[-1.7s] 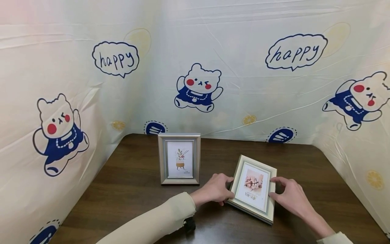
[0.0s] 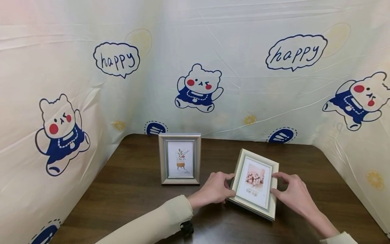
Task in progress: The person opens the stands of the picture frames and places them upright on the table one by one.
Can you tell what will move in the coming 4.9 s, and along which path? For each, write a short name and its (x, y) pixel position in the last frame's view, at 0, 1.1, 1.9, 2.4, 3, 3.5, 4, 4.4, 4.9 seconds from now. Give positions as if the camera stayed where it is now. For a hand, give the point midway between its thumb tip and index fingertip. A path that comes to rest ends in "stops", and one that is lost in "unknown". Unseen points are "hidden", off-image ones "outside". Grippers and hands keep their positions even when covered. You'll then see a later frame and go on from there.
cream picture frame with pink flower print: (254, 184) (256, 178) (256, 177) (257, 175) (257, 173) (258, 172) stops
left hand: (228, 184) (230, 180) (230, 179) (231, 178) stops
right hand: (266, 183) (268, 180) (268, 177) (269, 176) (269, 176) (269, 175) (268, 174) stops

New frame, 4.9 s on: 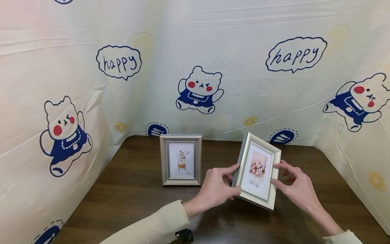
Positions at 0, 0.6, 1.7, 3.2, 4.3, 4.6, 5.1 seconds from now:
right hand: (268, 173) (267, 172) (265, 172) (264, 173) (278, 159) (273, 157) (260, 150)

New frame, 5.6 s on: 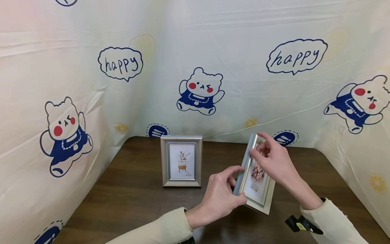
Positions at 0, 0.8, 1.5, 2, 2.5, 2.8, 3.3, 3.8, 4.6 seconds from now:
cream picture frame with pink flower print: (256, 174) (254, 173) (252, 171) (252, 169) (251, 168) stops

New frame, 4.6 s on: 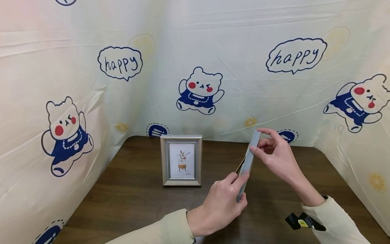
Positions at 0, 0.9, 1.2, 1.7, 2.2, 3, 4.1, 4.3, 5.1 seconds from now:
left hand: (242, 185) (241, 183) (243, 182) (231, 160) (234, 168) stops

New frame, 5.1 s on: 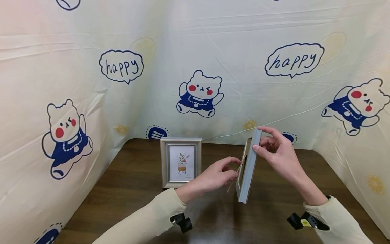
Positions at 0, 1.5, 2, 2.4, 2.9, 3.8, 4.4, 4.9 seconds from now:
left hand: (234, 168) (229, 166) (230, 167) (230, 168) (227, 166) (239, 178) (250, 195) (248, 195)

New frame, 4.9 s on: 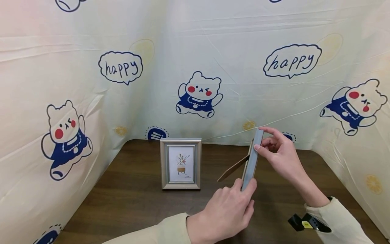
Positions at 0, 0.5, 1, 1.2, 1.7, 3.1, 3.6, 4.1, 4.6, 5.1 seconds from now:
left hand: (247, 195) (247, 191) (246, 191) (246, 190) (245, 190) (242, 187) (241, 185) stops
right hand: (252, 138) (251, 138) (251, 138) (251, 138) (251, 138) (247, 137) (245, 137) (244, 136) stops

